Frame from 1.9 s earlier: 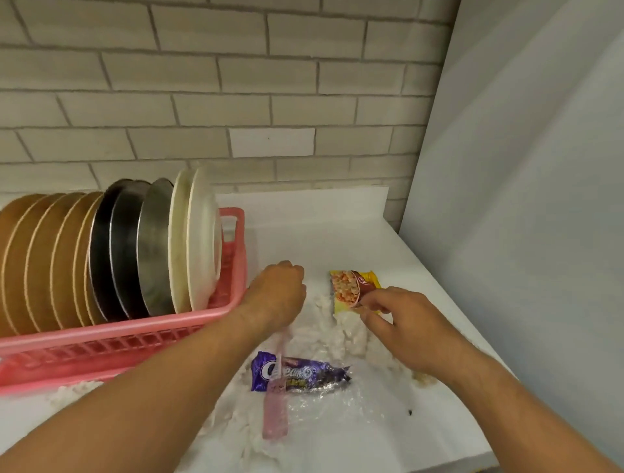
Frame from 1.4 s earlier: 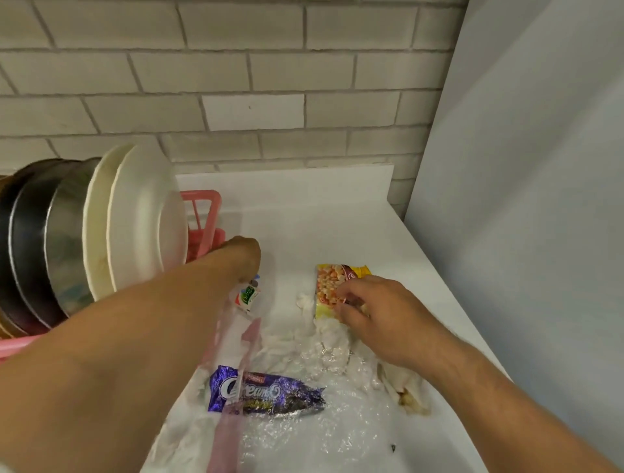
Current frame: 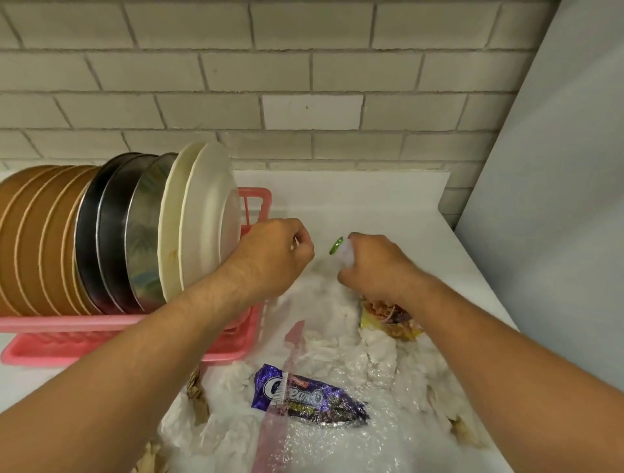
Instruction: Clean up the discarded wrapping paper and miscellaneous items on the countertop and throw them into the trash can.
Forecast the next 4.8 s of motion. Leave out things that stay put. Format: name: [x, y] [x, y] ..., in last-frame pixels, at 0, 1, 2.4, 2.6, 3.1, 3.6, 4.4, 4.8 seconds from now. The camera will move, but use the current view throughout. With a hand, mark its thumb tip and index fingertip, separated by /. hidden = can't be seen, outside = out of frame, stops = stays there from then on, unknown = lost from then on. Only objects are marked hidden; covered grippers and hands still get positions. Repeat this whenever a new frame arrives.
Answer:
small white bottle with green foil top: [343, 251] [486, 315] outside outside outside outside outside outside
yellow and red snack wrapper: [390, 318] [406, 307] [403, 296] stops
left hand: [305, 236]/[309, 245] [417, 304]/[375, 299] [291, 357]/[302, 349] outside outside outside outside outside
right hand: [342, 274]/[350, 262] [470, 331]/[480, 316] [301, 470]/[354, 421] outside outside outside outside outside

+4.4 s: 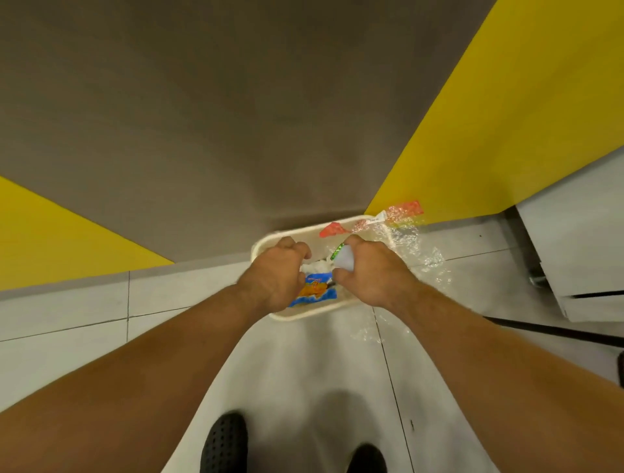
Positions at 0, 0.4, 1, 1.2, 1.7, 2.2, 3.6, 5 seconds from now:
small white bottle with green foil top: [342, 257] [307, 264] hidden hidden hidden hidden hidden hidden
left hand: [303, 270]/[309, 250] [293, 267]/[295, 236] [329, 270]/[325, 244] [348, 234]/[343, 198] unknown
right hand: [334, 266]/[346, 244] [312, 277]/[323, 240] [375, 275]/[375, 245] [451, 246]/[434, 200] unknown

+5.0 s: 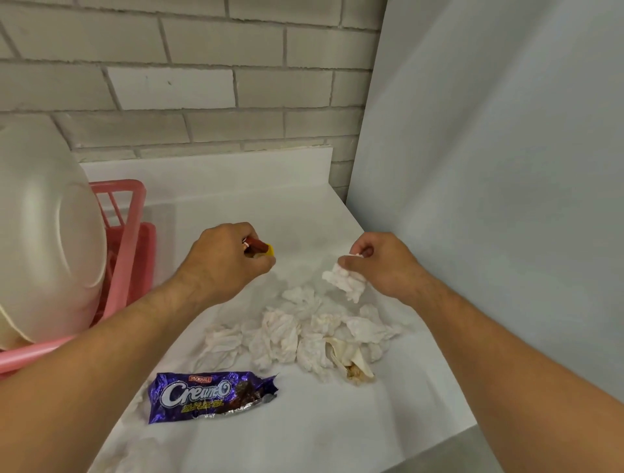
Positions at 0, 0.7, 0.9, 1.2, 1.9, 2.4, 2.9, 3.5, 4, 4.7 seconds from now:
yellow and red snack wrapper: [258, 248] [270, 253] [288, 262] [288, 274] [183, 346] [200, 361] [220, 368] outside outside outside
crumpled white tissue: [345, 279] [383, 280] [393, 286] [390, 295] [381, 323] hidden hidden hidden hidden hidden
brown-stained crumpled tissue: [350, 359] [350, 359] [350, 359] [350, 359] [350, 359] [359, 357] [304, 438] outside outside outside
left hand: [274, 253]/[260, 255] [275, 255]/[290, 247] [305, 257]/[304, 266] [316, 263]/[288, 287] [232, 321]/[199, 352] [239, 332]/[206, 368] [251, 341]/[229, 371] outside outside outside
right hand: [338, 258]/[351, 259] [353, 263]/[365, 269] [377, 281]/[372, 290] [356, 325]/[366, 319] [355, 310]/[371, 330] [328, 366]/[363, 345] [339, 379]/[360, 347] outside outside outside

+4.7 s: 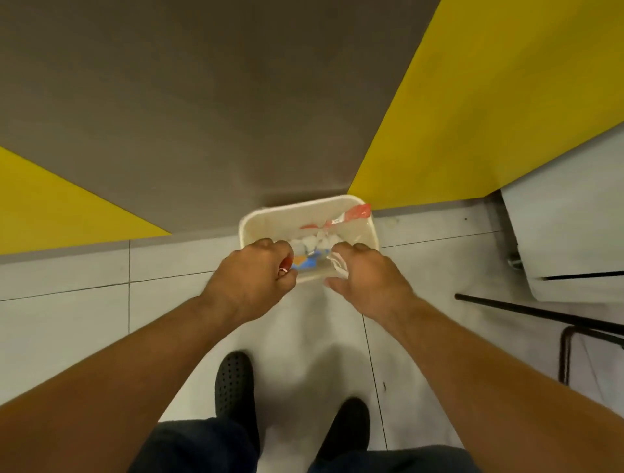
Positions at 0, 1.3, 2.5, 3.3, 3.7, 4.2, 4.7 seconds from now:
yellow and red snack wrapper: [286, 264] [287, 260] [293, 246] stops
brown-stained crumpled tissue: [337, 262] [309, 241] hidden hidden hidden hidden hidden
left hand: [295, 267]/[285, 265] [299, 238]/[293, 237] unknown
right hand: [325, 276]/[333, 252] [311, 246]/[314, 235] unknown

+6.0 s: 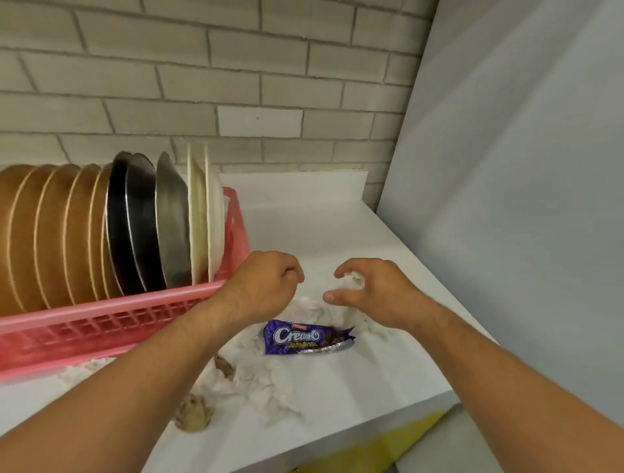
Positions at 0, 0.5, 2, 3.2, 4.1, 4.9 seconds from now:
white tissue wad: [355, 281] [338, 366] outside outside stops
crumpled white tissue: [288, 274] hidden outside hidden hidden hidden
left hand: [285, 266]/[304, 275] [259, 348]/[220, 386] outside outside outside/[276, 461] [317, 306]/[311, 283]
right hand: [323, 294]/[332, 274] [307, 369]/[321, 381] outside outside [368, 459]/[365, 426] [383, 332]/[378, 317]

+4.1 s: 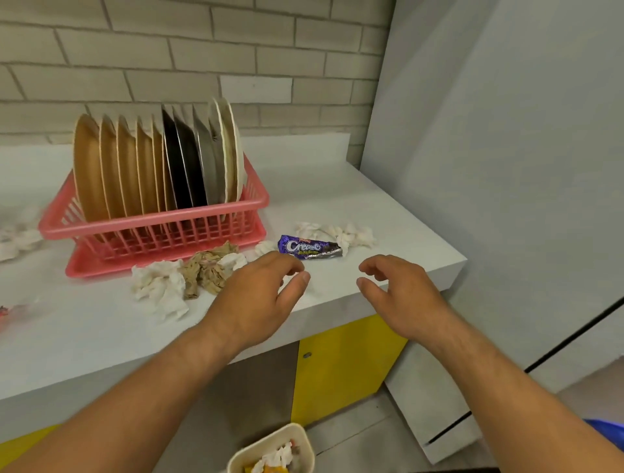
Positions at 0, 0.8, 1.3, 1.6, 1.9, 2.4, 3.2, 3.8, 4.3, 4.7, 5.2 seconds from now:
purple Cream-O wrapper: [309, 248] [309, 248] [309, 248] [309, 248] [309, 248] [309, 248] [335, 246] [286, 243] [271, 226] [232, 258] [238, 390]
small white tissue scrap: [308, 230] [308, 230] [306, 194] [309, 192] [304, 210] [314, 207] hidden hidden hidden hidden hidden
white tissue wad: [357, 236] [357, 236] [357, 236] [357, 236] [346, 232] [371, 217] [387, 224] [352, 221] [337, 234] [318, 266] [310, 398]
left hand: [306, 272]/[305, 274] [318, 221]/[312, 208] [306, 190]/[308, 199] [323, 184]/[303, 205] [317, 201]/[299, 221] [325, 201]/[320, 209] [345, 256]/[332, 248] [316, 200]/[313, 203] [273, 205]/[281, 187] [249, 228]/[249, 229] [255, 372]/[256, 381]
right hand: [360, 277]/[357, 266] [367, 231]/[363, 224] [370, 223]/[364, 217] [345, 231]/[340, 223] [346, 236]/[346, 235] [379, 211]/[366, 211] [372, 222]/[380, 225] [342, 214]/[341, 226] [318, 231]/[326, 243] [294, 257]/[305, 280] [303, 375]/[303, 393]

